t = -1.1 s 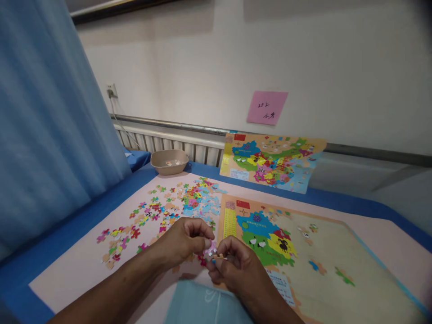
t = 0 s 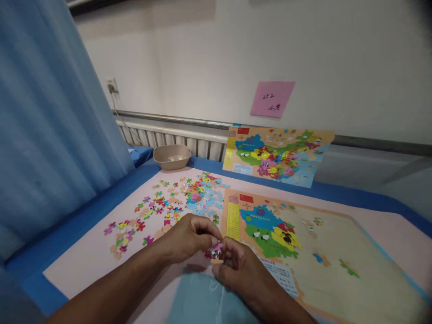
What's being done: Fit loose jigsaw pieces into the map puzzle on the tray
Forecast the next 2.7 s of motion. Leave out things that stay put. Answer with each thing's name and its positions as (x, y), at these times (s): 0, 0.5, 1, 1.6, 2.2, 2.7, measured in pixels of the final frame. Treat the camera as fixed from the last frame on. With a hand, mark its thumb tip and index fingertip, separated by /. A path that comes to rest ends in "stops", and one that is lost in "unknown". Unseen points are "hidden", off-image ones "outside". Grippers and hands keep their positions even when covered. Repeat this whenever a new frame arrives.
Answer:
pink cartoon jigsaw piece: (217, 253) (217, 258) (216, 254) (217, 246) stops
left hand: (216, 244)/(220, 243) (218, 250)/(224, 249) (214, 243)/(219, 244) (216, 237)/(216, 235) (216, 236)/(214, 235) (211, 235)/(214, 236)
right hand: (215, 267)/(217, 259) (210, 271)/(217, 262) (216, 267)/(216, 260) (215, 260)/(217, 252) (218, 259)/(220, 251) (220, 254)/(215, 245)

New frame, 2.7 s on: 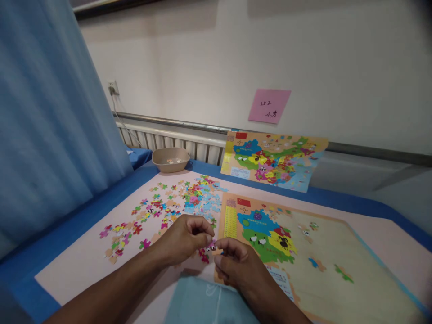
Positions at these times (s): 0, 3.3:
left hand: (208, 239)/(211, 240) (183, 225)/(189, 228)

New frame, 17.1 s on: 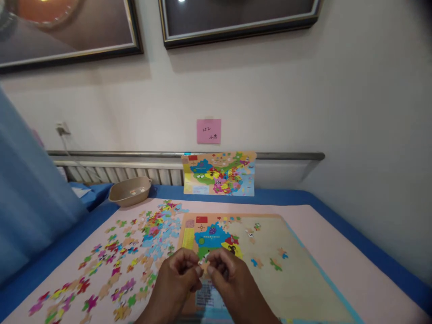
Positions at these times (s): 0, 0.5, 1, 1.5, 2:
right hand: (212, 267)/(207, 266) (218, 282)/(211, 271) stops

